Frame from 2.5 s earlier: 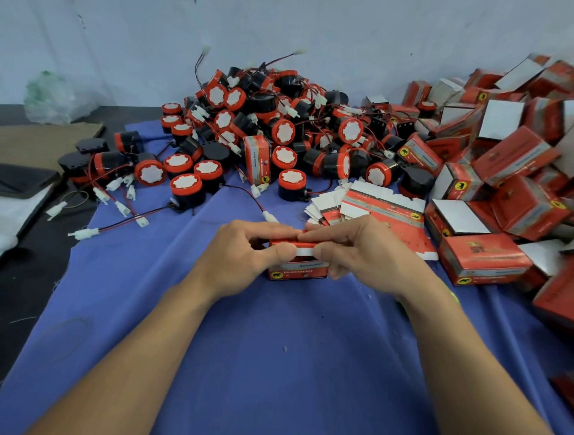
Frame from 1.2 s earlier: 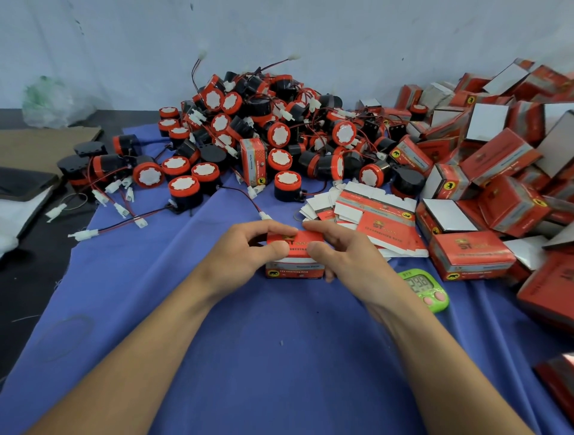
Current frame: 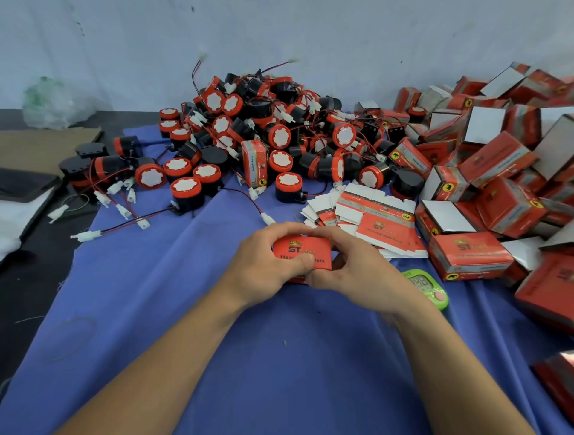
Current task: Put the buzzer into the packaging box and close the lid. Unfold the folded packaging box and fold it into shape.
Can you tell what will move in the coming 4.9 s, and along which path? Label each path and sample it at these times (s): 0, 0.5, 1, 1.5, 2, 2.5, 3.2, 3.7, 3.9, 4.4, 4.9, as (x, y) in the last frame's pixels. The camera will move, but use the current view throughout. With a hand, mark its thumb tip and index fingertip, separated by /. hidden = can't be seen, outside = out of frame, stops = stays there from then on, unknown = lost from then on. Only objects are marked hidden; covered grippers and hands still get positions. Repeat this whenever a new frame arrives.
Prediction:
red cardboard packaging box: (302, 257) (303, 258) (493, 69) (566, 86) stops
red cardboard packaging box: (377, 220) (377, 220) (377, 220) (366, 210) (307, 211) (305, 216) (297, 212) (297, 218) (293, 219) (304, 218) (304, 227)
left hand: (313, 256)/(313, 228) (312, 255)/(310, 232) (277, 212)/(290, 204) (282, 222)/(290, 212) (262, 211)/(272, 211) (275, 233)/(286, 227) (263, 218)/(281, 217) (271, 234)/(264, 192) (267, 232)/(273, 175) (293, 229)/(281, 190) (299, 217)/(288, 190)
right hand: (306, 275)/(304, 233) (311, 266)/(308, 232) (440, 151)/(419, 141) (350, 232)/(349, 224) (345, 212)/(335, 186) (295, 250)/(287, 219) (301, 257)/(274, 212) (290, 256)/(297, 232) (290, 248)/(302, 227) (328, 207)/(328, 204) (336, 207)/(326, 209)

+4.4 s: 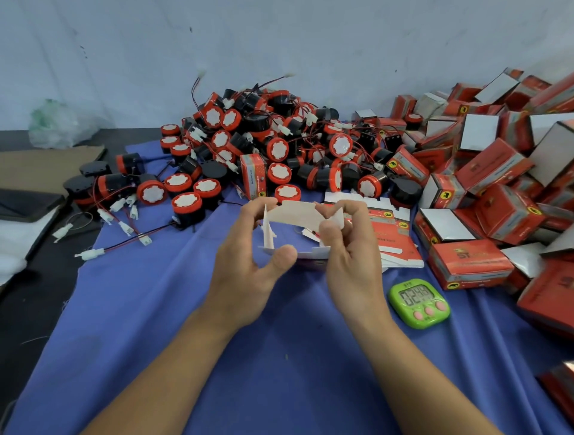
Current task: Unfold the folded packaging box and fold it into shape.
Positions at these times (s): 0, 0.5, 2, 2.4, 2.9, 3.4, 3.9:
red cardboard packaging box: (300, 233) (302, 241) (312, 257) (309, 270) (310, 261) (307, 263) (306, 270)
left hand: (291, 243)/(278, 205) (296, 232)/(286, 205) (296, 252)/(308, 219) (300, 259)/(304, 257) (296, 265)/(309, 236) (303, 258)/(304, 233) (299, 238)/(311, 233)
right hand: (325, 220)/(325, 218) (333, 220)/(324, 222) (315, 246)/(303, 230) (309, 265)/(309, 252) (311, 254)/(301, 233) (314, 237)/(296, 233) (306, 251)/(298, 230)

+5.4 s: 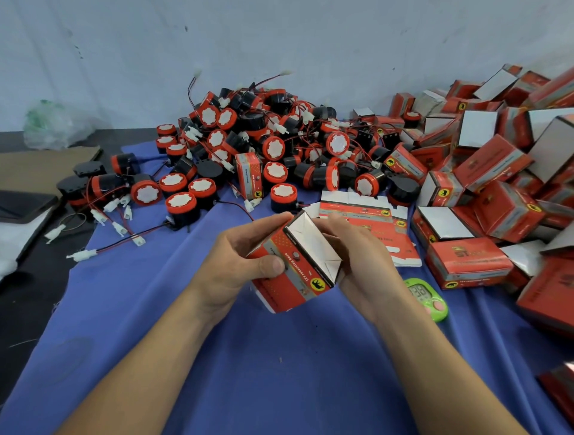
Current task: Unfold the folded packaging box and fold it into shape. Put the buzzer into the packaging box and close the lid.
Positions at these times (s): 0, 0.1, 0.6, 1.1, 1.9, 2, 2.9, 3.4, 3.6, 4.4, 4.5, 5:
red cardboard packaging box: (294, 263) (297, 265) (325, 226) (278, 239) (275, 243) (279, 241) (279, 246) (281, 246) (281, 246) (279, 244) (276, 245) (284, 247)
red and black wired buzzer: (283, 197) (283, 197) (283, 197) (283, 197) (309, 139) (301, 138) (269, 246) (268, 247) (268, 245) (264, 243) (264, 243) (273, 247)
left hand: (290, 259)/(293, 213) (291, 262)/(294, 218) (288, 247)/(270, 197) (273, 272)/(269, 237) (266, 276)/(271, 236) (272, 276)/(274, 232) (279, 240)/(282, 233) (276, 238)/(276, 234) (276, 236)/(273, 229) (272, 238)/(276, 240) (273, 236)/(278, 237) (278, 239)/(279, 234)
right hand: (321, 216)/(300, 225) (327, 216)/(303, 231) (307, 256)/(305, 258) (335, 225)/(337, 196) (307, 147)/(322, 131) (298, 156)/(315, 123) (286, 229)/(282, 237) (305, 172)/(311, 190) (317, 193)/(311, 201) (281, 245)/(283, 256) (286, 245)/(293, 252) (291, 234)/(294, 227)

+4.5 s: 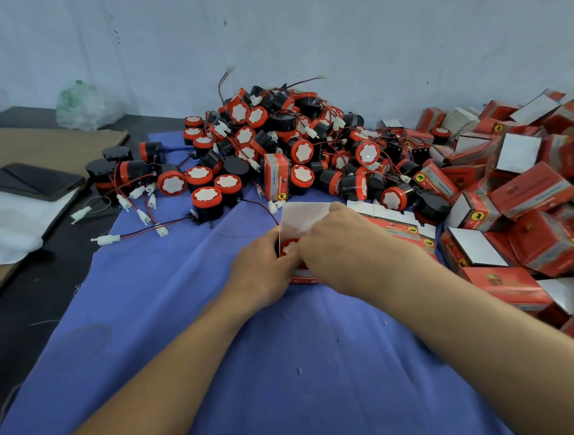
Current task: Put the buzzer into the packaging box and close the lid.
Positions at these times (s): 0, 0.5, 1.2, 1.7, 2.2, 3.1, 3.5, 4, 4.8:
red cardboard packaging box: (301, 251) (308, 254) (311, 258) (311, 262) (308, 264) (309, 270) (313, 273) (313, 269) (310, 275)
red and black wired buzzer: (291, 248) (298, 253) (299, 254) (299, 257) (296, 259) (303, 267) hidden hidden hidden
left hand: (300, 243)/(303, 243) (302, 245)/(303, 239) (310, 249)/(311, 239) (328, 265)/(306, 224) (330, 263)/(306, 236) (297, 265)/(312, 238) (296, 263)/(314, 256) (306, 284)/(312, 253) (305, 271)/(312, 251)
right hand: (313, 254)/(323, 262) (318, 242)/(322, 235) (331, 246)/(336, 238) (331, 255)/(325, 263) (331, 253)/(320, 247) (316, 272)/(306, 244) (333, 267)/(317, 256) (325, 275)/(316, 242) (323, 268)/(314, 253)

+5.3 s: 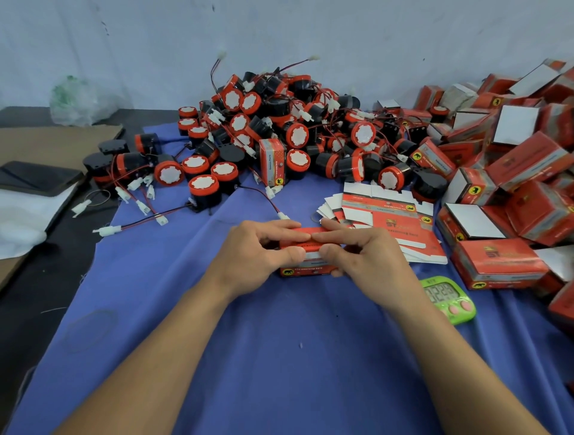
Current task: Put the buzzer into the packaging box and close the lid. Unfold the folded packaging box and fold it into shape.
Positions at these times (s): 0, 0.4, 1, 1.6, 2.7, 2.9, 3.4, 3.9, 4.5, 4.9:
red cardboard packaging box: (305, 254) (311, 253) (313, 253) (314, 254) outside stops
red cardboard packaging box: (392, 221) (392, 221) (392, 221) (392, 221) (392, 221) (373, 213) (327, 198) (328, 233) (319, 204) (301, 218)
left hand: (304, 249)/(310, 231) (306, 249)/(314, 236) (305, 235)/(316, 231) (313, 244)/(321, 225) (272, 205)/(281, 204) (276, 208)/(282, 204) (282, 207)/(287, 194) (294, 261)/(319, 236) (294, 221)/(305, 214) (277, 235)/(278, 180)
right hand: (322, 246)/(313, 233) (328, 230)/(315, 231) (326, 239)/(320, 217) (316, 249)/(319, 226) (372, 182)/(384, 160) (345, 241)/(359, 207) (365, 184)/(355, 198) (359, 214)/(366, 189) (293, 250)/(297, 212) (304, 240)/(317, 228)

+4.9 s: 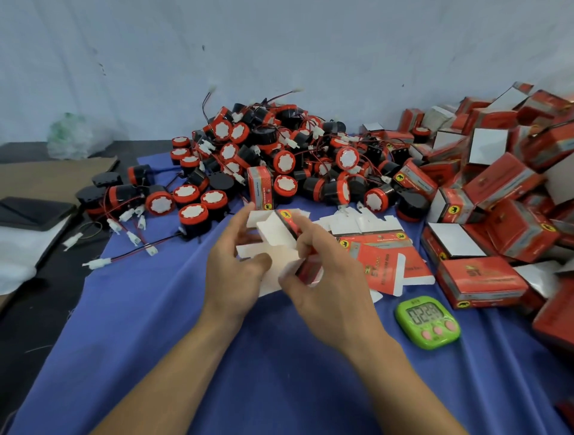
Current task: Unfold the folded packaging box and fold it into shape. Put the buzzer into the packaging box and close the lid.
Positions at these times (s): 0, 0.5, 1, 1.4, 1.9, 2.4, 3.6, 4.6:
red cardboard packaging box: (280, 248) (295, 259) (291, 265) (290, 268) (299, 271) (301, 279) (299, 279) (296, 251)
left hand: (263, 262)/(263, 208) (286, 245)/(277, 212) (286, 252)/(282, 225) (283, 262)/(284, 235) (280, 236)/(300, 231) (296, 263)/(303, 247) (292, 263)/(298, 249) (299, 278)/(290, 235)
right hand: (287, 268)/(298, 256) (311, 271)/(325, 256) (317, 261)/(331, 252) (319, 240)/(317, 246) (315, 257)/(294, 246) (316, 258)/(299, 245) (318, 241)/(296, 257) (307, 282)/(285, 233)

